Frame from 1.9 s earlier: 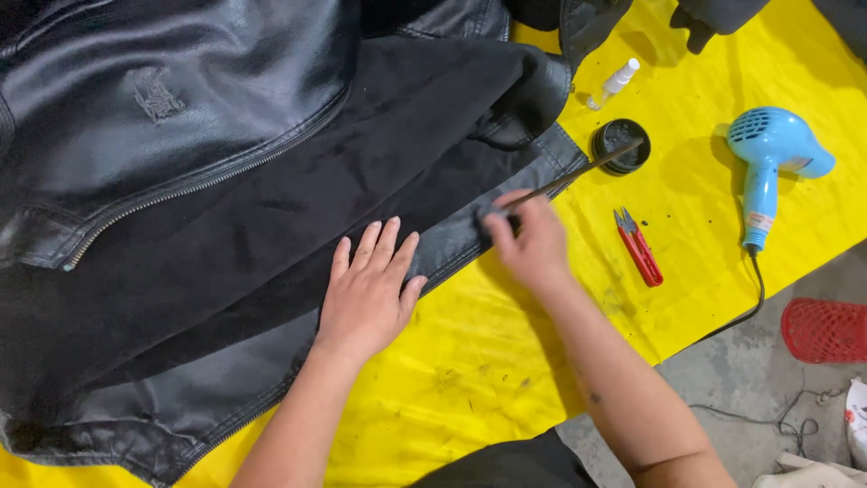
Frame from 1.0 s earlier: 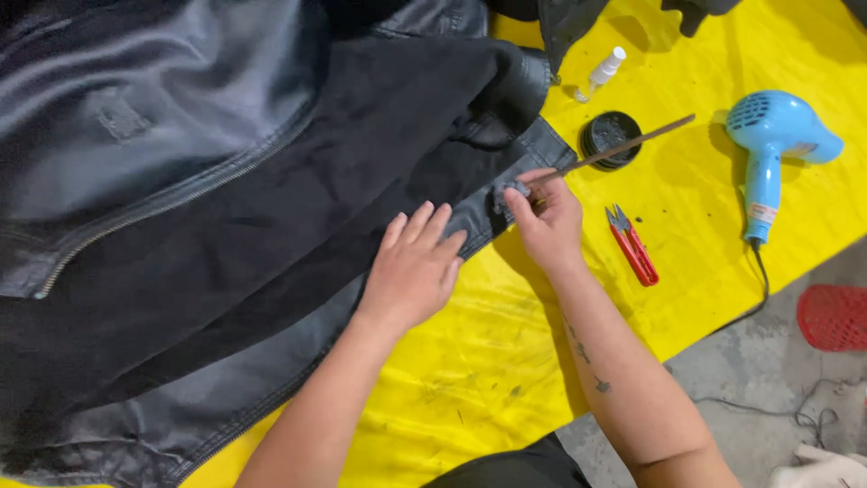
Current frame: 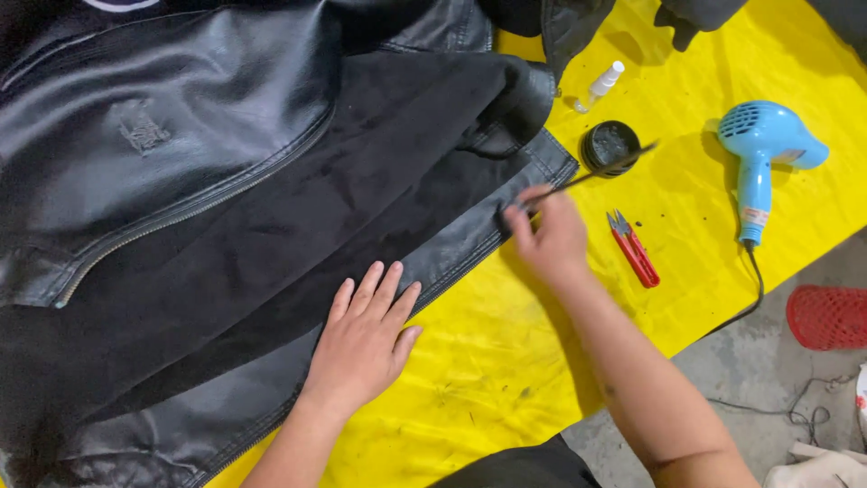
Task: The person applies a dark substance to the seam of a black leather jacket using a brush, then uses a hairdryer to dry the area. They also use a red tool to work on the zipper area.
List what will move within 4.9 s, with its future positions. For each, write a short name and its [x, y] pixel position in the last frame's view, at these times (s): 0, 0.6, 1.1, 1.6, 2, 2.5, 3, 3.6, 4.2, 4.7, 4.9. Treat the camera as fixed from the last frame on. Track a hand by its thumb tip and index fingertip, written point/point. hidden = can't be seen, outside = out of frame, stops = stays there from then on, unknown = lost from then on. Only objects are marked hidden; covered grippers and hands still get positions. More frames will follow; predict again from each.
long wooden brush with dark padded tip: [580, 179] [610, 160] [530, 202] [536, 188] [530, 211] [616, 148] [624, 145] [532, 257] [543, 193] [523, 209] [452, 263]
left hand: [425, 334]/[422, 285] [419, 333]/[421, 289] [421, 329]/[421, 287] [426, 330]/[423, 285] [426, 328]/[423, 282] [430, 333]/[425, 283] [428, 329]/[423, 281] [397, 310]/[379, 284] [393, 320]/[378, 275] [361, 332]/[362, 285] [359, 330]/[362, 285]
right hand: [505, 214]/[513, 207] [527, 195]/[542, 185] [482, 226]/[491, 222] [490, 210]/[496, 205] [478, 231]/[481, 223] [540, 173]/[548, 168] [542, 166]/[550, 162] [456, 266]/[463, 255] [473, 235]/[480, 224] [455, 253]/[461, 239] [403, 295]/[405, 281]

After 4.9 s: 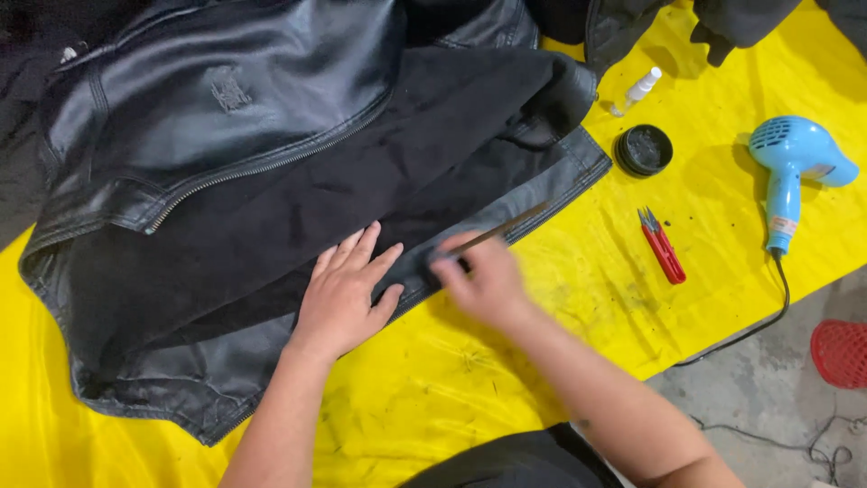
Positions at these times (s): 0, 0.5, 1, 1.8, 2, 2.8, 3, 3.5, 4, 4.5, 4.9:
long wooden brush with dark padded tip: [488, 235] [505, 214] [564, 175] [593, 149] [507, 224] [533, 203] [554, 198] [582, 187] [629, 152] [624, 189] [646, 159]
left hand: [395, 289]/[401, 249] [394, 289]/[399, 250] [392, 285]/[400, 249] [401, 295]/[405, 258] [392, 311]/[390, 269] [390, 310]/[390, 269] [391, 310]/[391, 269] [392, 311]/[392, 268] [398, 314]/[393, 264] [397, 316]/[393, 265] [341, 279]/[344, 247]
right hand: [439, 261]/[442, 248] [454, 239]/[460, 228] [494, 211]/[500, 203] [511, 193]/[519, 188] [438, 267]/[450, 252] [468, 237]/[471, 229] [480, 227]/[484, 220] [505, 211]/[509, 206] [536, 176]/[542, 174] [547, 181]/[556, 176] [547, 172]/[558, 168]

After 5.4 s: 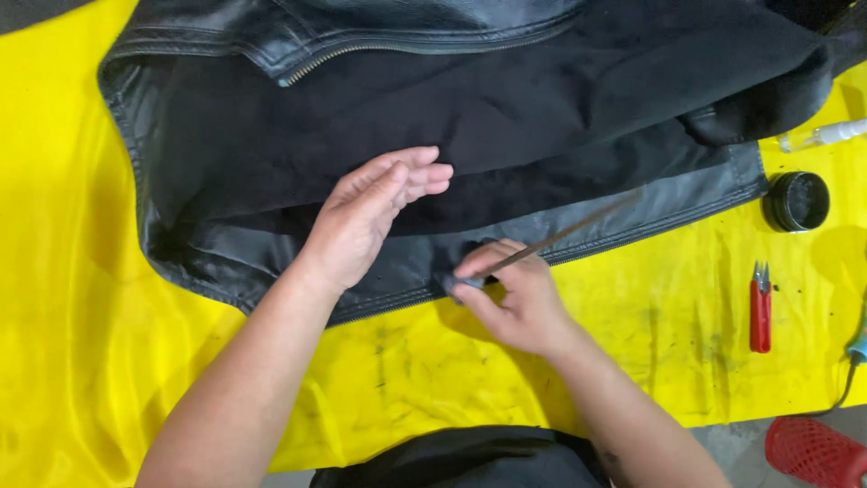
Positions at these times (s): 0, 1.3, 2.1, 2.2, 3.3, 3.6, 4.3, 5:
long wooden brush with dark padded tip: [545, 243] [494, 254] [452, 273] [438, 259] [422, 268] [429, 248] [291, 275] [329, 293]
left hand: [402, 167]/[433, 148] [371, 291]/[371, 233] [339, 267]/[333, 223] [329, 254]/[332, 225] [288, 250]/[310, 225] [280, 272]/[305, 246] [261, 267]/[296, 212] [285, 243]/[306, 206]
right hand: [450, 286]/[455, 277] [407, 290]/[411, 273] [383, 339]/[385, 317] [369, 306]/[372, 287] [337, 299]/[336, 285] [340, 315]/[335, 299] [280, 287]/[277, 279] [301, 323]/[316, 312]

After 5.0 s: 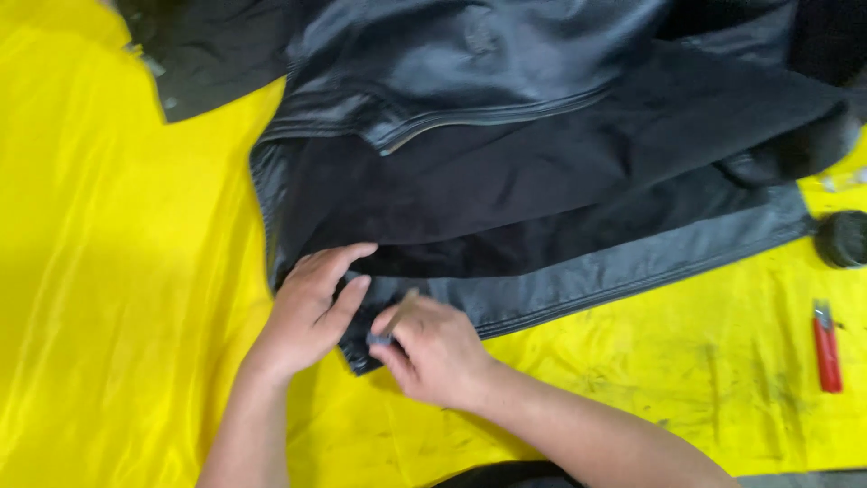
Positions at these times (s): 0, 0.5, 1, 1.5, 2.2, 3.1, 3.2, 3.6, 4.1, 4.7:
long wooden brush with dark padded tip: [393, 320] [438, 308] [479, 294] [566, 289] [694, 301] [583, 328] stops
light blue hairdryer: hidden hidden hidden outside outside outside outside outside outside [797, 300]
left hand: [361, 277]/[376, 248] [401, 296]/[378, 243] [400, 295]/[380, 243] [400, 292]/[373, 241] [397, 284]/[363, 244] [540, 347]/[531, 292] [546, 342]/[535, 284] [476, 344]/[462, 280] [494, 346]/[486, 297] [623, 299]/[624, 256]
right hand: [371, 345]/[382, 336] [417, 341]/[424, 333] [460, 328]/[463, 320] [530, 307]/[528, 293] [660, 366]/[658, 357] outside outside outside outside [796, 373]/[779, 358]

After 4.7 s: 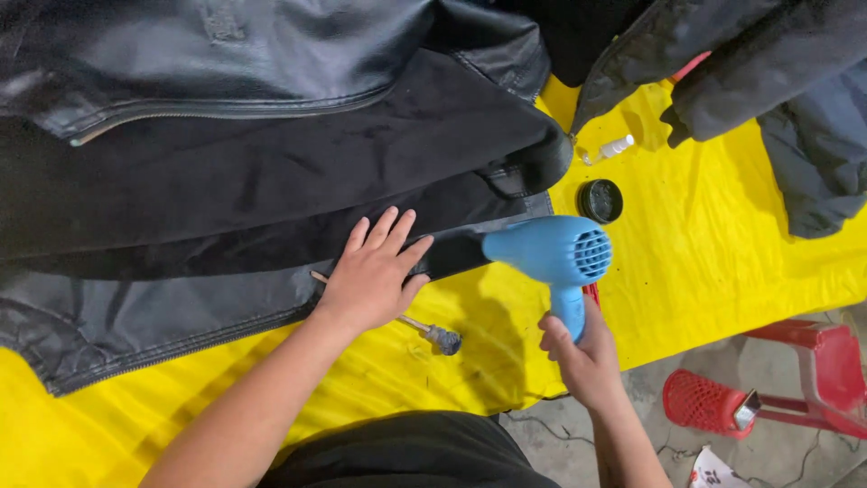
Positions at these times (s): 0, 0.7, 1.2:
light blue hairdryer: [558, 260] [513, 256] [567, 237]
right hand: [546, 321]/[544, 308] [506, 304]/[519, 293] [549, 284]/[569, 277]

